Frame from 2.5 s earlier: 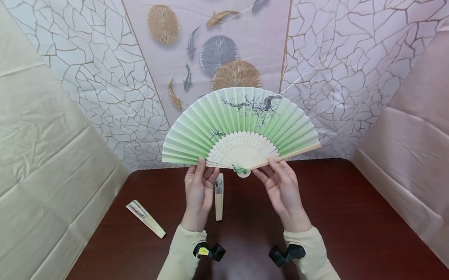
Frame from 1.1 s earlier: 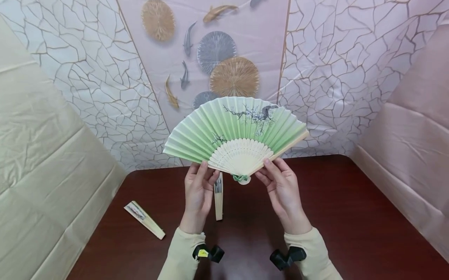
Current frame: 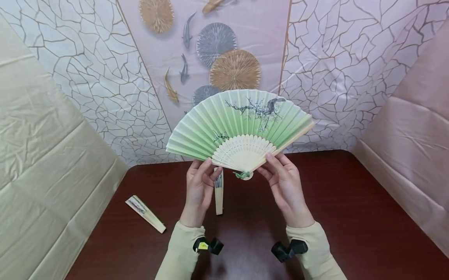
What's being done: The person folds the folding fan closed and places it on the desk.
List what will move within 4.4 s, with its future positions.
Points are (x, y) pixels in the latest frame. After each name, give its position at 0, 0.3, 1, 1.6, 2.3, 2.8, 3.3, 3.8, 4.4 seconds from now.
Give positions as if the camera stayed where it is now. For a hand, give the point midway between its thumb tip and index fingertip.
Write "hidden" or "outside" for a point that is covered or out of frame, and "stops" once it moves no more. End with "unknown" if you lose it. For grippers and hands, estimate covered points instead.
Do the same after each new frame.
green folding fan: (242, 134) (244, 136) (242, 137) (244, 138) (244, 137) (247, 138) (248, 138) (245, 140) (242, 143)

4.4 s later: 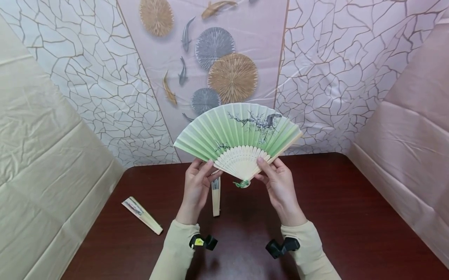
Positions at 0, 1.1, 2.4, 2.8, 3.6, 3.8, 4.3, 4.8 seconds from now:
green folding fan: (240, 145) (238, 151) (236, 153) (235, 156) (234, 159) stops
left hand: (217, 156) (218, 158) (219, 159) (220, 161) (222, 164) stops
right hand: (264, 155) (255, 163) (256, 165) (254, 167) (251, 170) stops

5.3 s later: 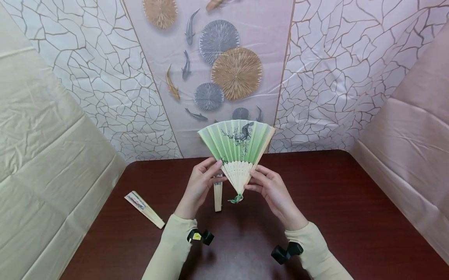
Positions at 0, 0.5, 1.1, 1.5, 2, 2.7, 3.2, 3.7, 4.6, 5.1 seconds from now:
green folding fan: (237, 159) (236, 162) (236, 165) (236, 166) (234, 168) (233, 170) (233, 172) (231, 171) (231, 175) (230, 177)
left hand: (228, 162) (229, 162) (230, 164) (231, 165) (231, 167) (231, 168) (232, 170) (233, 170) (233, 171) (232, 173)
right hand: (251, 169) (250, 170) (248, 172) (246, 174) (244, 176) (242, 178) (241, 179) (240, 178) (239, 180) (237, 182)

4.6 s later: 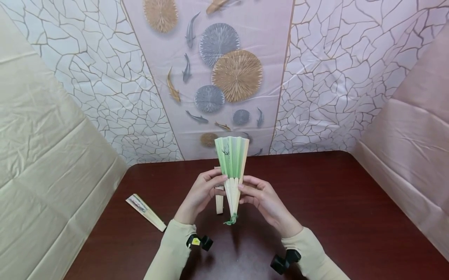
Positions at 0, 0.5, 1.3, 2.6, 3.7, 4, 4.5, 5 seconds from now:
green folding fan: (232, 177) (231, 178) (232, 180) (235, 181) (262, 180) (275, 173) (288, 175) (304, 184)
left hand: (234, 173) (234, 175) (235, 177) (240, 179) (260, 199) (264, 201) (274, 197) (287, 206)
right hand: (240, 182) (238, 184) (240, 184) (242, 181) (276, 157) (291, 153) (308, 156) (326, 165)

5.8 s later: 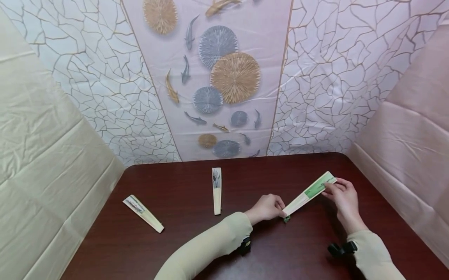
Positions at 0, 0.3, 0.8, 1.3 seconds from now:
right hand: (332, 179) (333, 183) (339, 193) (339, 195)

